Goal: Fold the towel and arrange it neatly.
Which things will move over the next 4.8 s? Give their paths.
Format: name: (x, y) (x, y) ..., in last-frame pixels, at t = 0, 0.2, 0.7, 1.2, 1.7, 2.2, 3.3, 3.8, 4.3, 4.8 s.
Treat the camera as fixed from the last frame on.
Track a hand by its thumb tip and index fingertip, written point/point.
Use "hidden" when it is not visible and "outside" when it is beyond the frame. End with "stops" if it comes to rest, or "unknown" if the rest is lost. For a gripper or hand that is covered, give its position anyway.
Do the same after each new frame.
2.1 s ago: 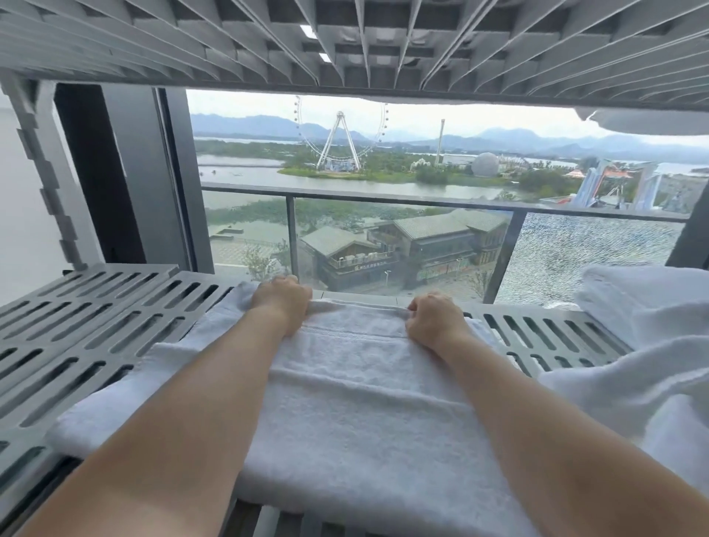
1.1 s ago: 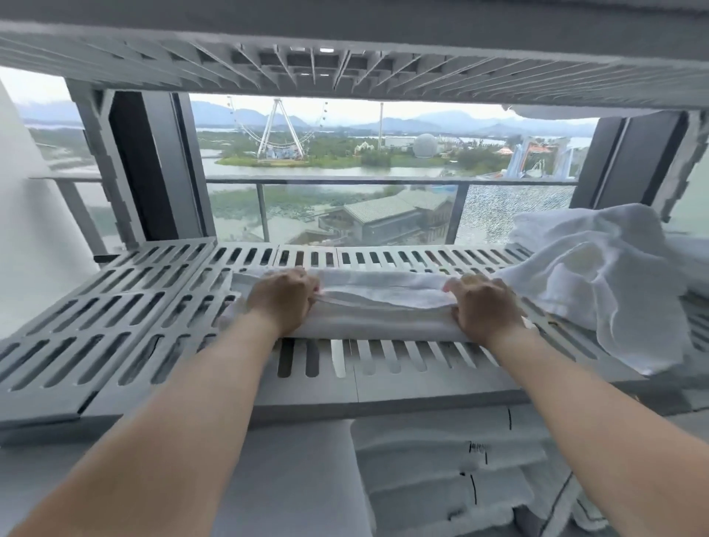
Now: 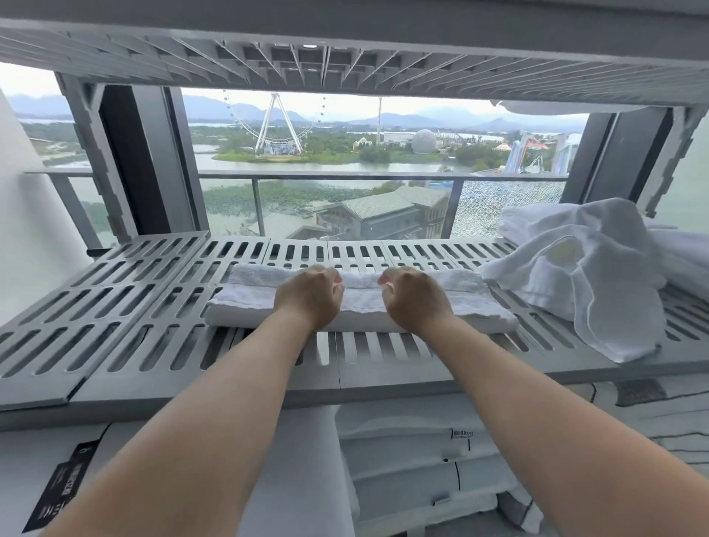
white hand towel: (361, 299) (357, 299) (356, 301) (345, 300) (356, 300) (353, 302) (360, 298) (371, 289) (314, 296) (267, 302)
left hand: (337, 280)/(337, 276) (335, 292)/(320, 274) (342, 286)/(309, 273) (447, 290)/(426, 272) (447, 290)/(425, 271) (445, 291)/(424, 272) (436, 290)/(408, 281) (389, 302)/(364, 282) (239, 289)/(257, 296) (207, 273)/(227, 264)
right hand: (392, 285)/(383, 281) (383, 292)/(379, 284) (415, 288)/(423, 276) (458, 286)/(479, 286) (453, 282)/(480, 285) (455, 280)/(474, 284) (448, 272)/(449, 288) (412, 222)/(408, 233) (297, 231)/(310, 242) (249, 251)/(258, 262)

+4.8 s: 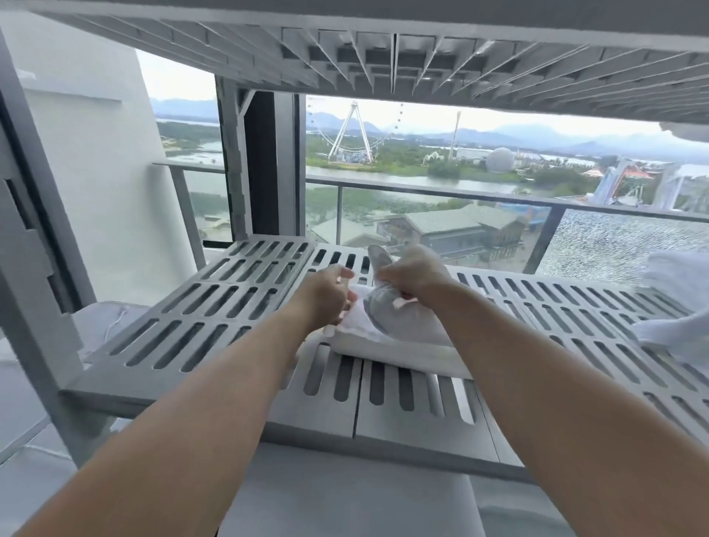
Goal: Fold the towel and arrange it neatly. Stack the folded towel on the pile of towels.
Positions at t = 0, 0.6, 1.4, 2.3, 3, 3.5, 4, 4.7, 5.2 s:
white hand towel: (393, 330) (427, 324) (431, 340) (528, 336) (610, 293) outside outside outside outside
left hand: (336, 289)/(354, 282) (381, 266)/(380, 284) (396, 300)/(368, 296) (498, 329)/(488, 306) (580, 295)/(574, 246) outside outside outside outside
right hand: (382, 271)/(392, 285) (359, 305)/(371, 284) (460, 324)/(438, 320) (578, 344)/(587, 344) (653, 309)/(653, 286) outside outside outside outside

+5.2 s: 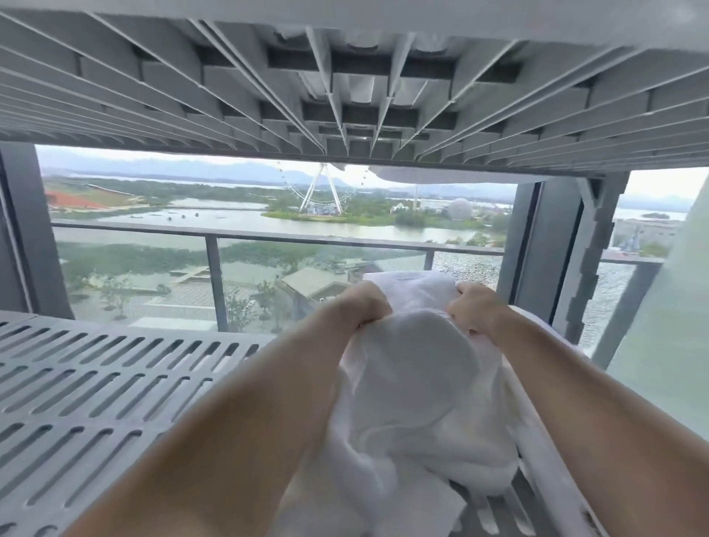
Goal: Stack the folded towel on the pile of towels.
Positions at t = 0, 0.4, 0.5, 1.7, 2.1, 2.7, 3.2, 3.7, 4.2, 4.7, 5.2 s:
white hand towel: (412, 291) (387, 299) stops
white hand towel: (354, 487) (354, 487) (354, 487) (206, 535) (65, 506) outside outside outside outside (5, 438) outside
crumpled white towel: (421, 382) (421, 382) (415, 393) (257, 333) (319, 401) (297, 408) stops
left hand: (379, 313)/(378, 317) (367, 306)/(364, 311) (352, 317)/(346, 333) (132, 449)/(174, 441) (27, 368)/(65, 356) outside outside outside outside outside outside
right hand: (456, 306)/(452, 305) (424, 276)/(437, 302) (379, 311)/(417, 333) (292, 278)/(290, 266) (325, 346)/(336, 337) (178, 380)/(200, 383) outside outside (120, 369)/(160, 366) (134, 372)/(145, 357) outside/(25, 238)

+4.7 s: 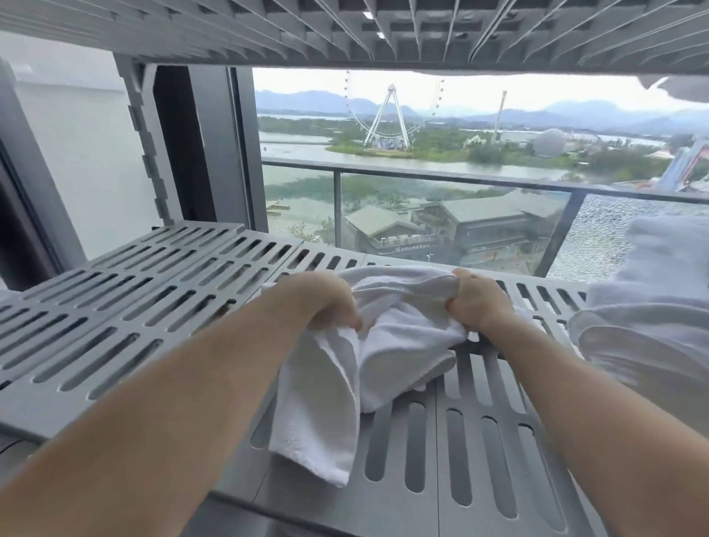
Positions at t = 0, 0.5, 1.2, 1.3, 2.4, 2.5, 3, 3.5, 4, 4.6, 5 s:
white hand towel: (371, 343) (375, 342) (372, 355) (369, 351) (346, 318) (340, 326) (328, 366) (346, 414) (344, 419) (351, 414) (351, 414)
left hand: (364, 326)/(339, 314) (327, 316)/(284, 313) (315, 261)/(316, 253) (292, 258)/(299, 256) (311, 360)/(298, 319) (310, 418)/(302, 344) (227, 474)/(260, 437) outside/(264, 513) outside (180, 361)/(199, 373) (287, 315)/(290, 299)
right hand: (454, 300)/(451, 288) (350, 236)/(373, 168) (425, 320)/(443, 326) (456, 293)/(465, 293) (402, 392)/(400, 379) (421, 390)/(412, 365) outside outside outside (374, 449)/(385, 427) (426, 311)/(430, 316)

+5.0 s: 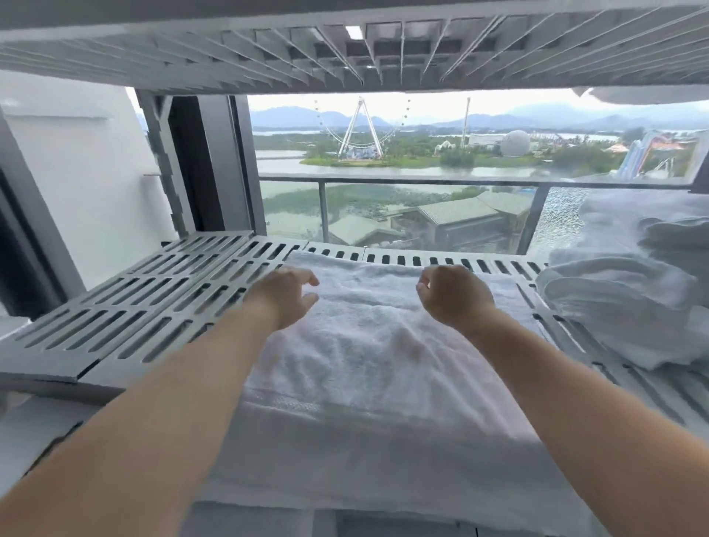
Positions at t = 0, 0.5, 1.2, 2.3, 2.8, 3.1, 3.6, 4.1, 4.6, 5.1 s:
white hand towel: (382, 371) (392, 354) (401, 340) (394, 359) (394, 356) (388, 358) (381, 348) (382, 349) (385, 349) (382, 367)
left hand: (315, 293)/(315, 281) (369, 291)/(357, 270) (333, 255)/(342, 256) (300, 260)/(306, 265) (292, 294)/(310, 290) (292, 298)/(303, 307) (305, 301)/(305, 311) (364, 312)/(356, 294) (375, 359)/(367, 331) (351, 473)/(363, 369)
right hand: (426, 279)/(429, 285) (452, 275)/(456, 271) (479, 269)/(470, 267) (503, 288)/(494, 287) (516, 327)/(496, 319) (527, 335)/(507, 329) (475, 331)/(462, 317) (461, 333)/(469, 313) (408, 378)/(409, 364) (405, 440)/(417, 377)

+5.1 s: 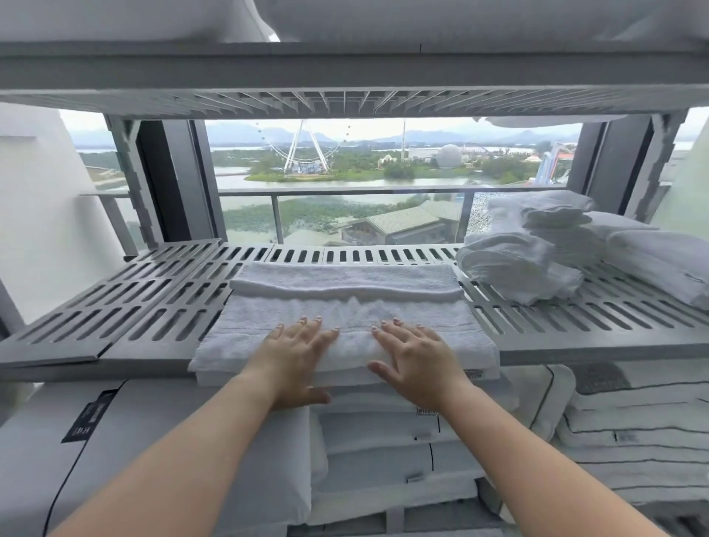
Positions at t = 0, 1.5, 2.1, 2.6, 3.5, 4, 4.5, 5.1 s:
white hand towel: (349, 321) (346, 276) (350, 282) (345, 285) (339, 286) (339, 281) (339, 278) (286, 281)
left hand: (333, 395)/(335, 324) (248, 248)/(261, 255) (273, 254)/(279, 255) (293, 255)/(302, 251) (366, 277)/(355, 264) (374, 278)/(355, 267) (353, 277)/(340, 269) (231, 246)/(250, 266)
right hand: (370, 361)/(374, 324) (437, 246)/(429, 243) (413, 252)/(410, 260) (387, 255)/(392, 259) (438, 284)/(458, 286) (445, 267)/(446, 264) (409, 231)/(420, 218) (266, 246)/(265, 242)

